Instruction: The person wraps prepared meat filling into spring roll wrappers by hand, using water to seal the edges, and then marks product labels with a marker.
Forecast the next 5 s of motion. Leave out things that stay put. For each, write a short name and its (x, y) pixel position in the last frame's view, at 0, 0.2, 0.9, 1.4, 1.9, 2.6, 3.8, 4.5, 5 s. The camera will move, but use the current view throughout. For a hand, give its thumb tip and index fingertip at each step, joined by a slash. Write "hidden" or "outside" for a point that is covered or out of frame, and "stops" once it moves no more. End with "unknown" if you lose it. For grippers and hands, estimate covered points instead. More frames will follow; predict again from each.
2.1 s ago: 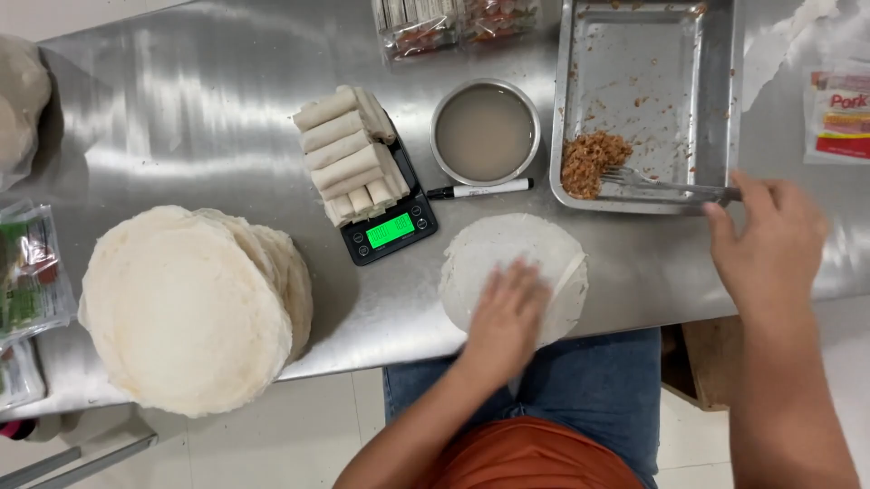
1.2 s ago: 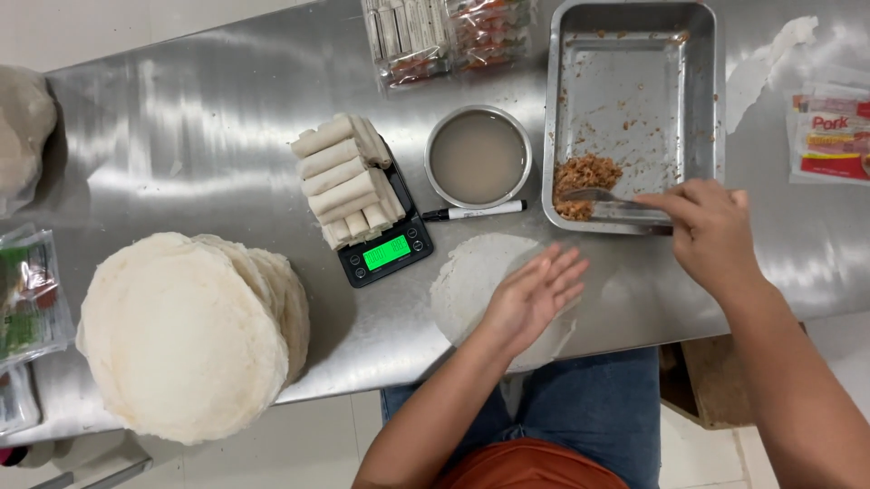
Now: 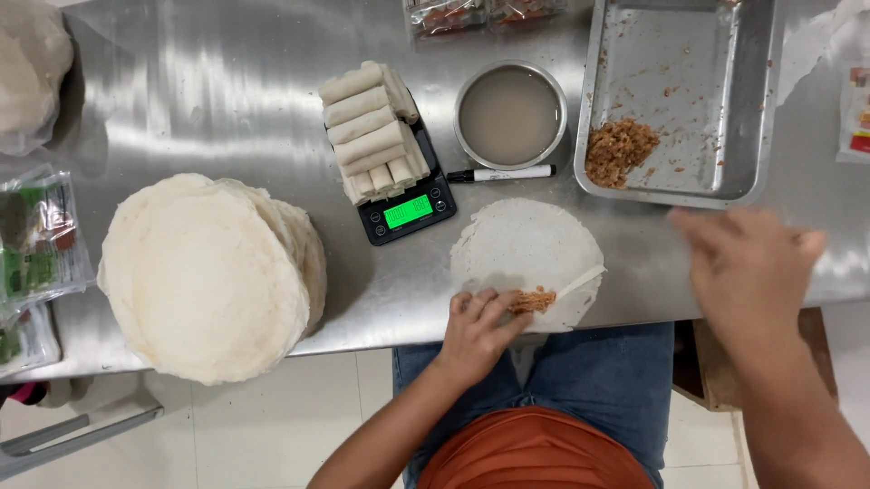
metal fork: (636, 217) (655, 184) (694, 182) stops
spring roll wrapper: (526, 265) (532, 252) (528, 242) (543, 243) (543, 241) (533, 239) (529, 255) (533, 266) (535, 266)
left hand: (527, 325)/(526, 319) (528, 278)/(518, 270) (505, 270)/(496, 248) (512, 288)/(522, 275) (532, 283)/(552, 274) (519, 268)/(516, 260) (525, 285)/(536, 265) (528, 279)/(537, 270) (528, 275)/(539, 263)
right hand: (700, 241)/(682, 229) (674, 204)/(650, 191) (545, 269)/(539, 265) (533, 281)/(513, 278) (573, 288)/(569, 280) (553, 270)/(548, 261) (552, 230)/(555, 235) (563, 258)/(526, 248) (574, 241)/(522, 240)

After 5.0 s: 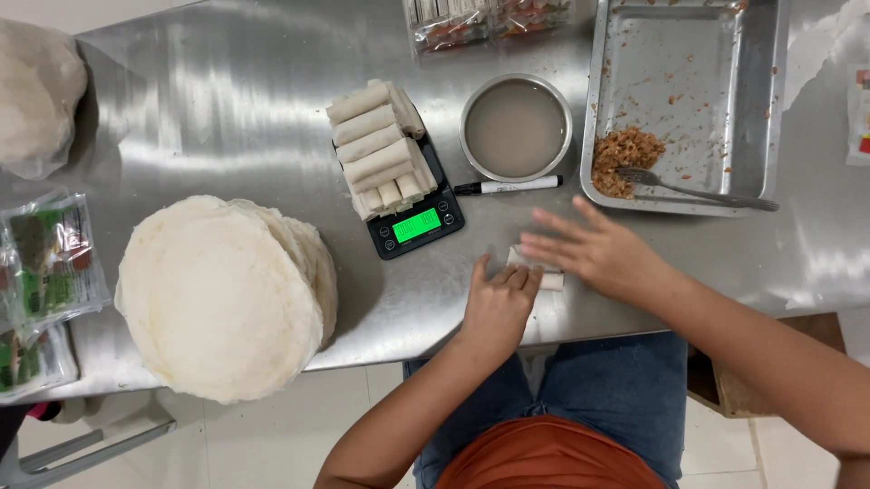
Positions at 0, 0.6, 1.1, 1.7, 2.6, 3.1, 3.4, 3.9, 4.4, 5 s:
spring roll wrapper: (536, 274) (538, 266) (532, 258) (538, 245) (416, 130) (355, 95) stops
thin stack of wrappers: hidden hidden hidden hidden hidden hidden (199, 295) (546, 278) (540, 265) (529, 274)
left hand: (528, 284)/(539, 272) (530, 289)/(534, 276) (517, 254)/(520, 251) (514, 241)/(525, 238) (498, 297)/(489, 267) (424, 326)/(421, 306) (261, 351)/(256, 306) (456, 321)/(468, 295) (502, 316)/(501, 304) (493, 304)/(495, 291)
right hand: (573, 250)/(520, 250) (552, 292)/(540, 282) (549, 250)/(551, 252) (556, 241)/(546, 232) (419, 152)/(414, 122) (420, 166)/(406, 148) (473, 297)/(458, 281) (589, 298)/(592, 268) (515, 327)/(516, 298) (526, 292)/(520, 306)

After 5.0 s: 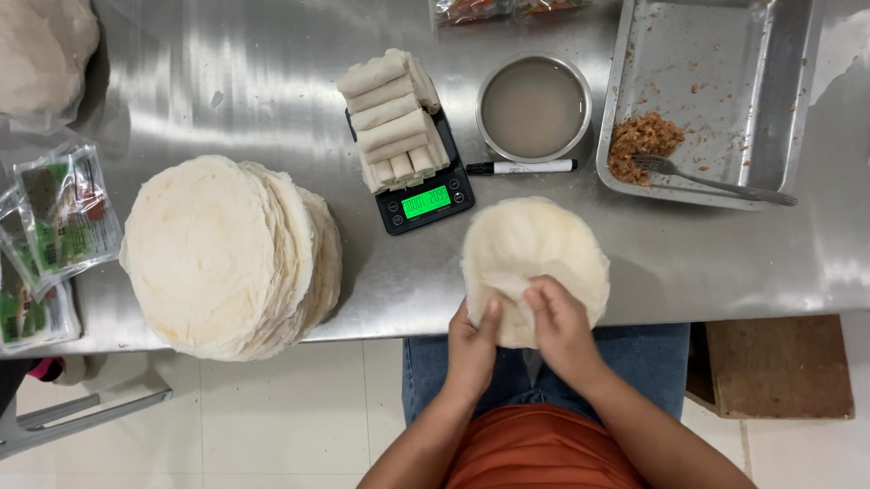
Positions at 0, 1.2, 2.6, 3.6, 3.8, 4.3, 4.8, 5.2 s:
metal fork: (714, 183) (714, 183) (714, 183) (714, 183) (714, 183) (703, 183) (689, 185) (714, 180)
thin stack of wrappers: (536, 269) (204, 254) (209, 245) stops
spring roll wrapper: hidden (644, 221) (559, 282) (565, 329) (565, 252) (529, 263) (532, 272) (527, 264)
spring roll wrapper: hidden hidden (538, 294) (411, 274) stops
left hand: (498, 296)/(501, 283) (213, 326)/(125, 348) (507, 295)/(526, 280) (515, 335)/(517, 315) (481, 292)/(497, 265) (548, 304)/(558, 267) (606, 296)/(610, 246) (613, 226)/(606, 205)
right hand: (532, 286)/(525, 300) (643, 273)/(634, 265) (559, 277)/(547, 265) (609, 312)/(602, 324) (639, 244)/(629, 241) (721, 208)/(737, 173) (758, 199)/(694, 185) (752, 188)/(726, 182)

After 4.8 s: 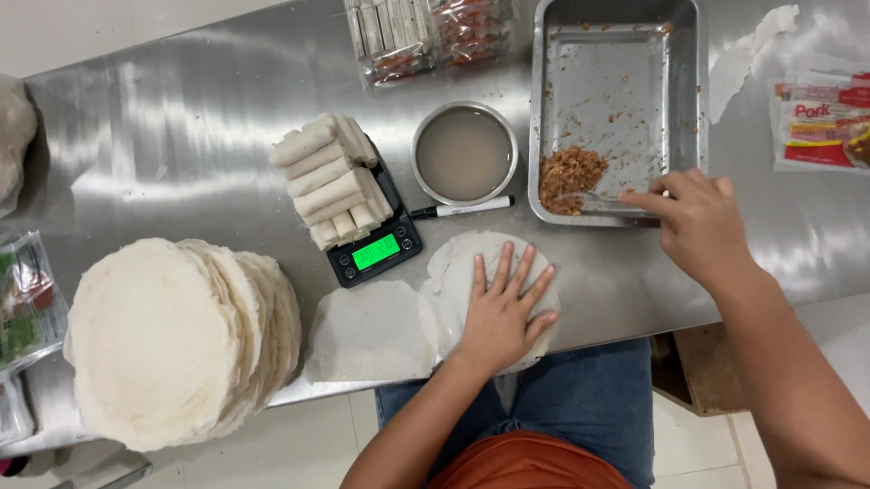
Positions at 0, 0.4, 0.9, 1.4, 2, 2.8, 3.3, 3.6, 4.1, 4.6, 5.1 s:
metal fork: (618, 201) (639, 194) (587, 286) (529, 325) (633, 195) stops
spring roll wrapper: (489, 299) (484, 292) (484, 292) (488, 293) (482, 268) (489, 264) (502, 265) (490, 265) (489, 258) (487, 256) (482, 284)
portion of meat filling: hidden (568, 205) (531, 285) (483, 326) hidden hidden hidden hidden hidden hidden hidden
left hand: (558, 316)/(556, 267) (555, 248)/(551, 225) (542, 369)/(565, 365) (489, 347)/(496, 347) (489, 308)/(483, 302) (459, 312)/(465, 298) (478, 314)/(501, 300) (480, 319)/(494, 323) (478, 291)/(476, 286) (480, 283)/(484, 273) (488, 316)/(492, 302)
right hand: (682, 206)/(624, 199) (675, 197)/(651, 193) (610, 299)/(604, 285) (542, 323)/(546, 321) (506, 309)/(492, 299) (489, 299)/(465, 298) (550, 299)/(546, 292) (506, 309)/(493, 299) (507, 284)/(501, 283) (502, 281)/(494, 268) (500, 289)/(502, 286)

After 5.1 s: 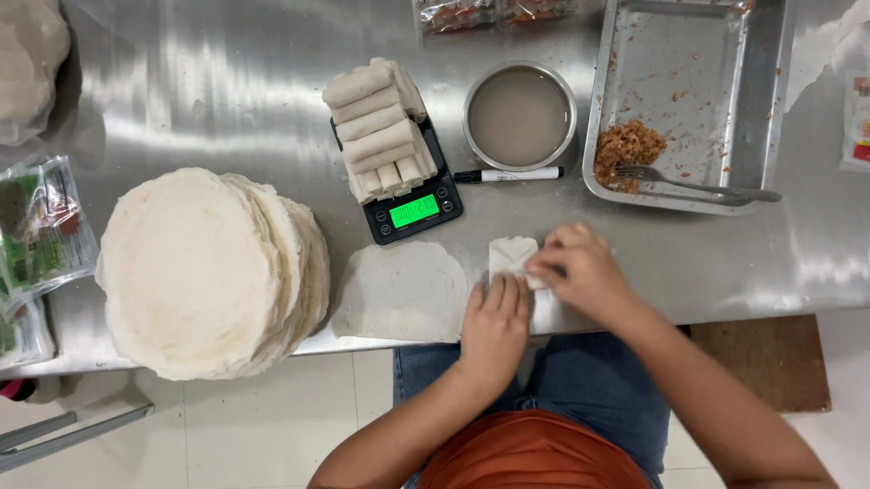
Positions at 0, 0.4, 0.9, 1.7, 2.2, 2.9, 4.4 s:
spring roll wrapper: (515, 265) (513, 268) (520, 288) (521, 272) (515, 259) (517, 265) (360, 109)
spring roll wrapper: (400, 292) (400, 292) (400, 292) (400, 292) (400, 292) (400, 292) (529, 275)
left hand: (521, 297)/(526, 284) (514, 288)/(524, 277) (517, 300)/(528, 283) (507, 298)/(516, 288) (503, 276)/(507, 267) (497, 272)/(502, 261) (473, 268)/(469, 271)
right hand: (534, 272)/(535, 269) (586, 204)/(538, 167) (534, 275)/(490, 274) (541, 300)/(521, 287) (530, 271)/(515, 264) (532, 272)/(523, 258) (621, 236)/(627, 200)

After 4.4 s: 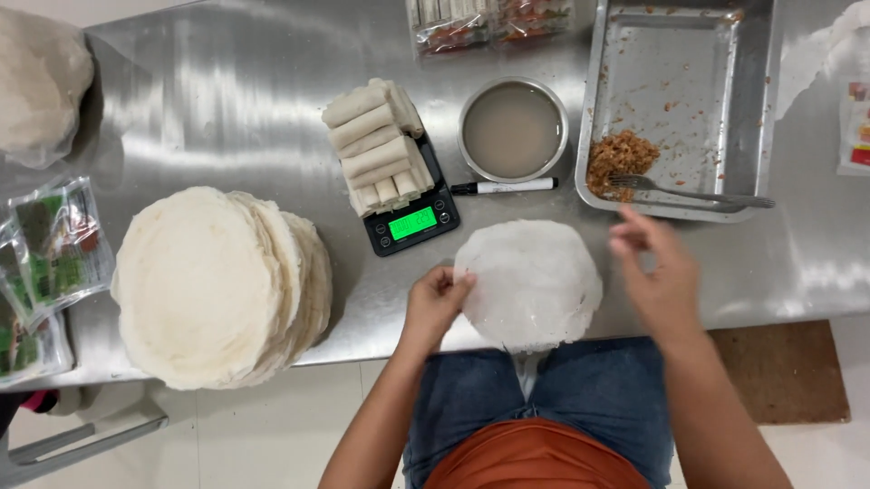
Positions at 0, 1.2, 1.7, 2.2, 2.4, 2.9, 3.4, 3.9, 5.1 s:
metal fork: (689, 194) (668, 188) (693, 199) (629, 279) (575, 322) (668, 241) (662, 184) (687, 182) (687, 182)
spring roll wrapper: (527, 284) (550, 289) (527, 294) (527, 292) (528, 292) (523, 293) (527, 262) (529, 265) (538, 265)
portion of meat filling: hidden hidden (612, 195) (578, 274) (524, 324) (525, 319) hidden hidden hidden
left hand: (472, 278)/(469, 281) (534, 288)/(536, 291) (482, 320)/(467, 345) (535, 337)/(548, 334) (537, 336)/(550, 331) (532, 334)/(544, 331) (538, 297)/(541, 291) (517, 307)/(516, 288) (531, 311)/(549, 312)
right hand: (615, 244)/(620, 209) (742, 205)/(677, 186) (743, 207)/(701, 198) (657, 294)/(651, 275) (606, 330)/(585, 324) (686, 235)/(673, 244) (694, 200)/(661, 179) (560, 300)/(557, 289) (548, 308)/(549, 283)

